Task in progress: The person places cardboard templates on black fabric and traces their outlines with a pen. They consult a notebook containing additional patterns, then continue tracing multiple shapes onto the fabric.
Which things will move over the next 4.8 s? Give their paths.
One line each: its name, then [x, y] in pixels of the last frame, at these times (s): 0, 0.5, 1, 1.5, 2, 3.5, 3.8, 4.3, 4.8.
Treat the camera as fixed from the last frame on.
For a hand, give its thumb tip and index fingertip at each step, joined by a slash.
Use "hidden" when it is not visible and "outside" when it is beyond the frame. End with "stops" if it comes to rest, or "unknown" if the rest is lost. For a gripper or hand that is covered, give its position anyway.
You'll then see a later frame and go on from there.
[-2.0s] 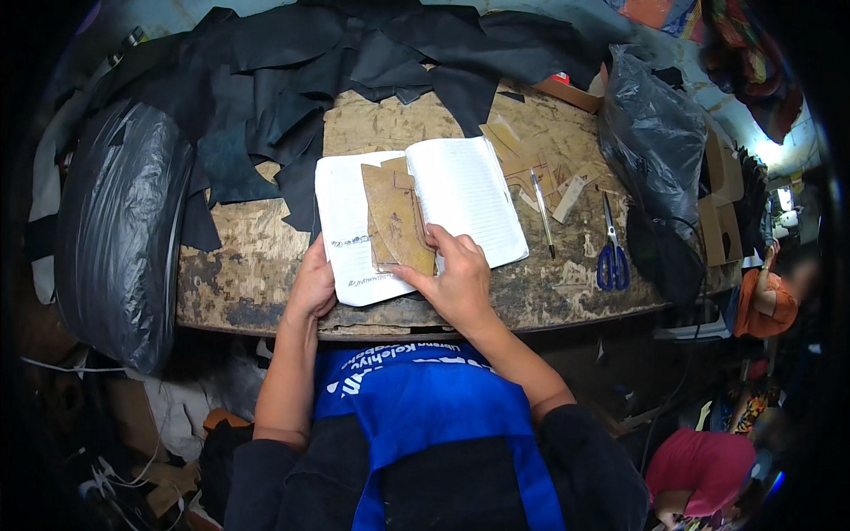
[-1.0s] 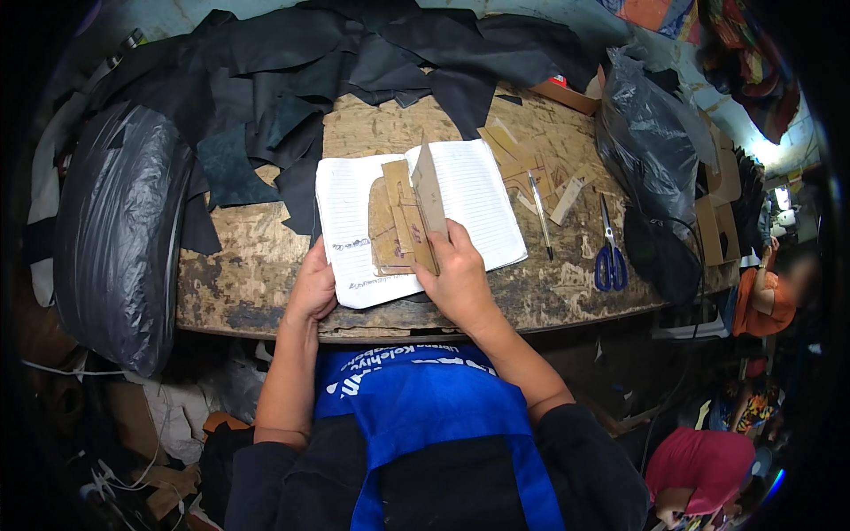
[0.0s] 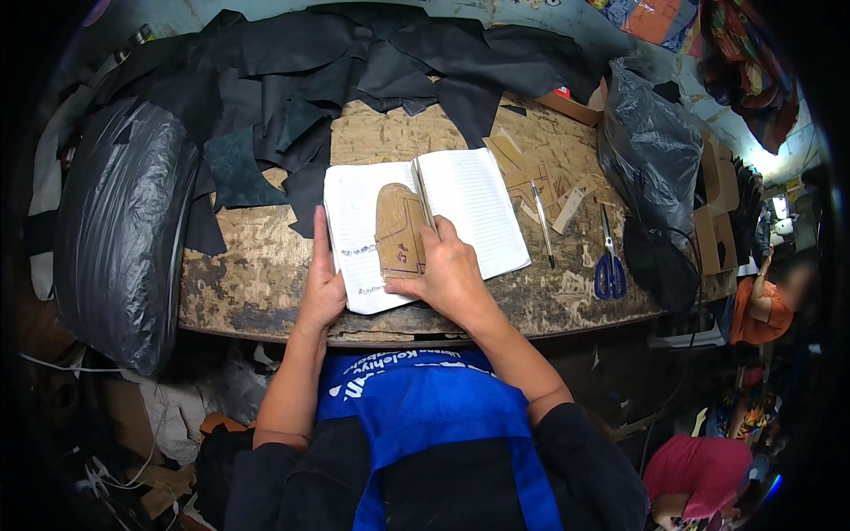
left hand: [363, 262]/[326, 209] [352, 257]/[344, 223] [368, 262]/[353, 228] [364, 264]/[350, 226] [366, 264]/[352, 228] [364, 263]/[355, 227] [366, 265]/[354, 226] [362, 266]/[346, 223] [362, 266]/[347, 223]
right hand: [398, 281]/[423, 233] [407, 264]/[424, 222] [411, 255]/[434, 218] [416, 253]/[430, 231] [427, 248]/[437, 222] [418, 272]/[420, 241] [417, 261]/[415, 241] [443, 242]/[468, 185] [408, 269]/[421, 226]

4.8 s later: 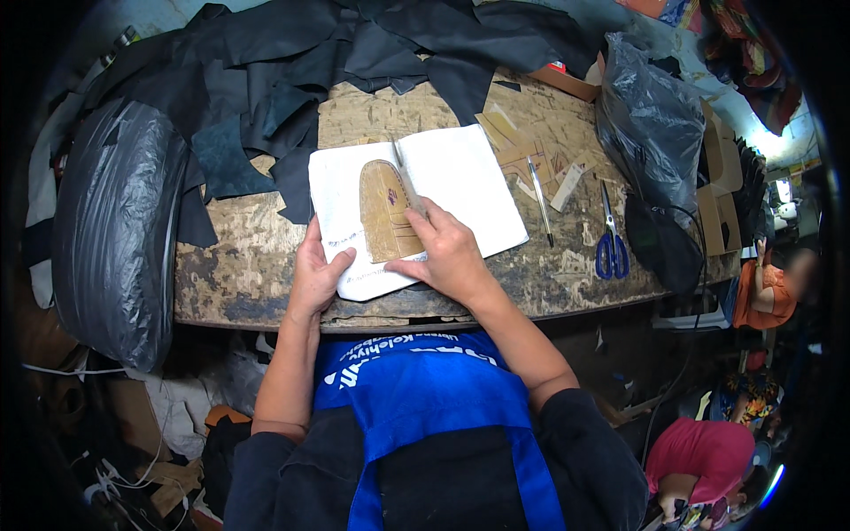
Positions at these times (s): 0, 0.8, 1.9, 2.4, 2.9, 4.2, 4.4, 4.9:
notebook with orange cover: [416, 210] [349, 228] [335, 238] stops
stack of brown cardboard templates: [390, 212] [311, 219] [348, 197] [355, 195] [351, 190] [391, 171] [386, 177] [374, 188]
slotted cardboard strip template: hidden hidden [304, 137] [328, 161] [353, 172] hidden hidden hidden
left hand: [354, 250]/[337, 207] [280, 281]/[260, 232] [333, 233]/[343, 194] [354, 226]/[353, 187] [363, 232]/[354, 198] [310, 206]/[334, 188] [304, 202]/[336, 182] [332, 202]/[349, 182]
right hand: [401, 251]/[413, 206] [330, 278]/[328, 245] [398, 228]/[401, 191] [396, 240]/[417, 201] [414, 211]/[423, 186] [459, 170]/[467, 148] [447, 182]/[444, 161] [391, 226]/[405, 192]

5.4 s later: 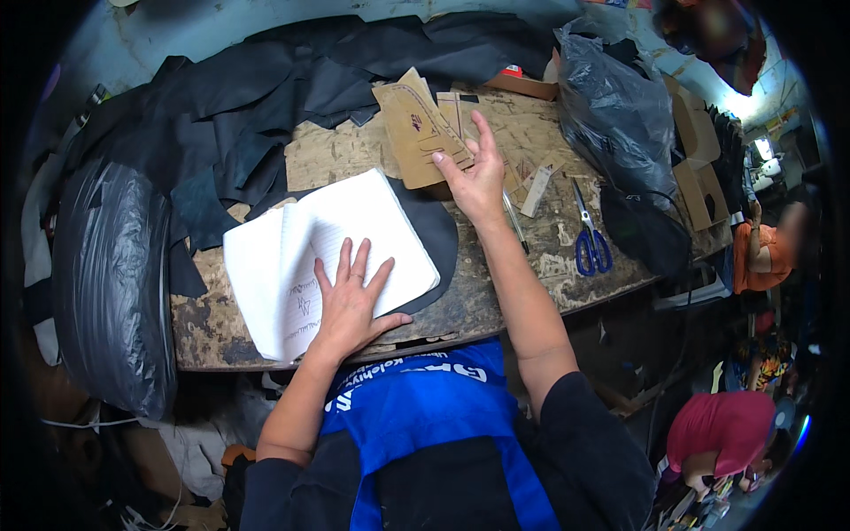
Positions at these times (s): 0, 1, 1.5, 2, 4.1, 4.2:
stack of brown cardboard templates: [421, 130] [328, 237] [328, 242] [334, 253] [272, 279] [272, 279]
left hand: [405, 322]/[386, 262] [280, 242]/[319, 215] [281, 246]/[319, 219] [302, 250]/[328, 231] unknown
right hand: [436, 158]/[460, 119] [380, 229]/[372, 222] [368, 241]/[371, 228] [407, 205]/[406, 214] [532, 176]/[527, 175] [534, 172]/[529, 172]

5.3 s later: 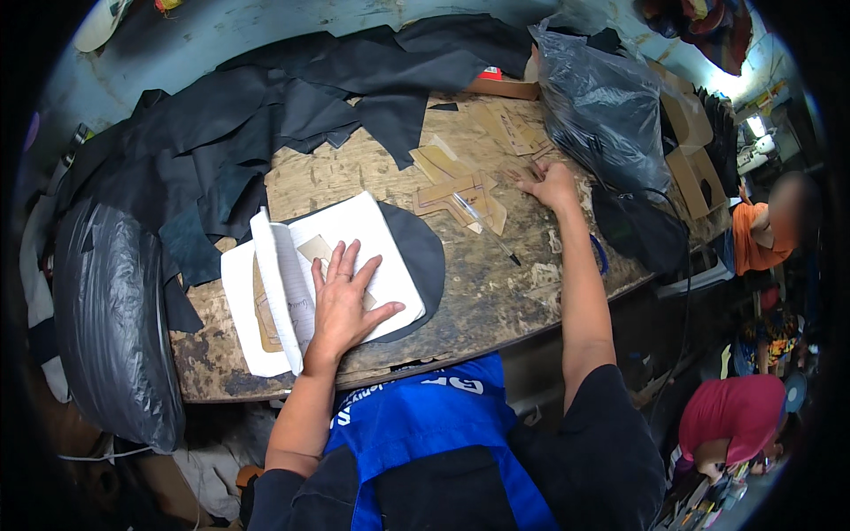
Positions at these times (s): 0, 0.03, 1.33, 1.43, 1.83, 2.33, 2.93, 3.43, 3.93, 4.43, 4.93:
L-shaped cardboard template: [448, 194] [448, 194] [457, 168] [483, 137] [374, 201] [342, 277] [338, 272] [336, 273] [336, 273] [336, 273] hidden
small pale cardboard strip: hidden hidden hidden hidden [490, 198] [530, 185] [558, 176] [497, 217] [409, 276] hidden hidden
curved cardboard template: hidden hidden [443, 203] [443, 203] [443, 203] [443, 203] [443, 203] [454, 173] [353, 272] [351, 266] [316, 302]
angular tan cardboard template: hidden hidden [430, 184] [430, 184] [430, 184] [430, 184] [531, 120] [521, 146] stops
right hand: [523, 182]/[540, 175] [522, 184]/[539, 177] [495, 160]/[505, 159] [503, 146]/[515, 148] [452, 190]/[461, 189] [480, 219]/[499, 207] [534, 158]/[544, 157] [480, 194]/[494, 182] [388, 305]/[406, 274] [409, 269]/[420, 259] [358, 342]/[374, 252]

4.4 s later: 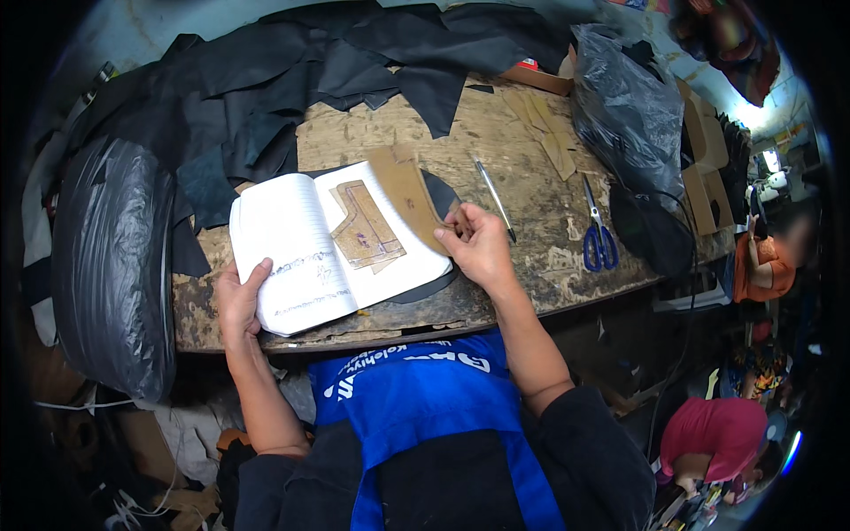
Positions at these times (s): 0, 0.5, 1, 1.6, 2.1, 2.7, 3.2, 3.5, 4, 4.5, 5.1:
notebook with orange cover: [335, 246] [339, 241] [338, 241] [341, 243] [343, 243] [338, 237] [315, 245] [328, 251] [317, 257] [362, 241] [373, 233]
curved cardboard template: [409, 196] [362, 233] hidden hidden hidden hidden hidden hidden hidden hidden hidden
left hand: [268, 259]/[262, 251] [269, 225]/[293, 220] [261, 233]/[282, 222] [281, 245]/[284, 231] [292, 270]/[274, 249] [288, 266]/[247, 219] [293, 254]/[267, 201] [279, 259]/[283, 240] [287, 262]/[297, 258] [306, 223]/[310, 249] [324, 210]/[335, 226]
right hand: [432, 235]/[444, 227] [375, 298]/[400, 212] [367, 261]/[412, 168] [329, 313]/[346, 237] [334, 292]/[349, 229] [395, 238]/[399, 224] [362, 340]/[348, 229] [380, 325]/[372, 218] [382, 285]/[378, 268] [386, 326]/[397, 210] [443, 286]/[437, 178]

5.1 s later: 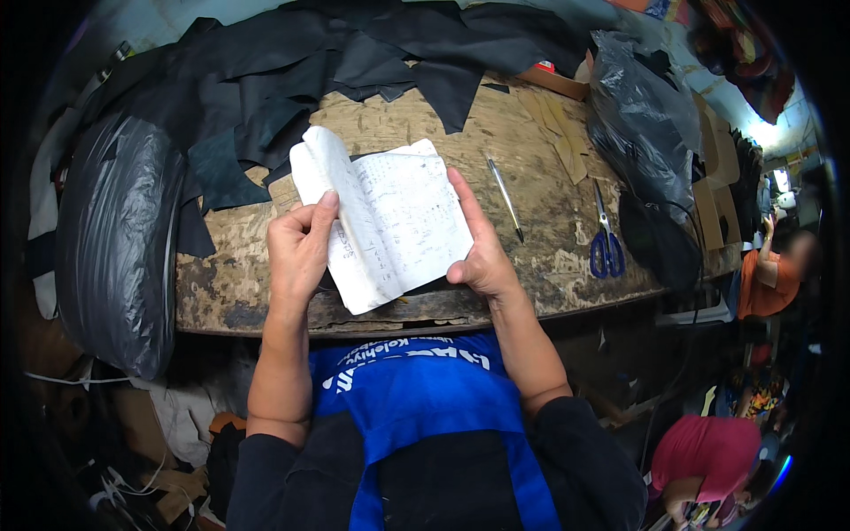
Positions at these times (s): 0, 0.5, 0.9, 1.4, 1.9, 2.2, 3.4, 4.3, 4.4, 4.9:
notebook with orange cover: [381, 223] [380, 215] [385, 211] [366, 225] [379, 213] [376, 219] [374, 221] [384, 213] [378, 217] [415, 199]
rounded tongue-shaped cardboard template: hidden hidden hidden hidden hidden hidden [347, 227] [284, 217] stops
left hand: [334, 197]/[343, 214] [319, 226]/[285, 180] [313, 187]/[317, 171] [286, 225]/[292, 209] [304, 179]/[322, 178] [291, 217]/[300, 203] [293, 229]/[294, 223] [313, 187]/[338, 190] [304, 198]/[322, 198] [367, 161]/[394, 179]
right hand: [448, 279]/[448, 173] [453, 216]/[460, 181] [473, 202]/[460, 189] [426, 234]/[459, 197] [414, 234]/[432, 203] [469, 213]/[473, 186] [363, 287]/[358, 277] [453, 234]/[445, 197] [453, 224]/[445, 199] [505, 186]/[471, 183]

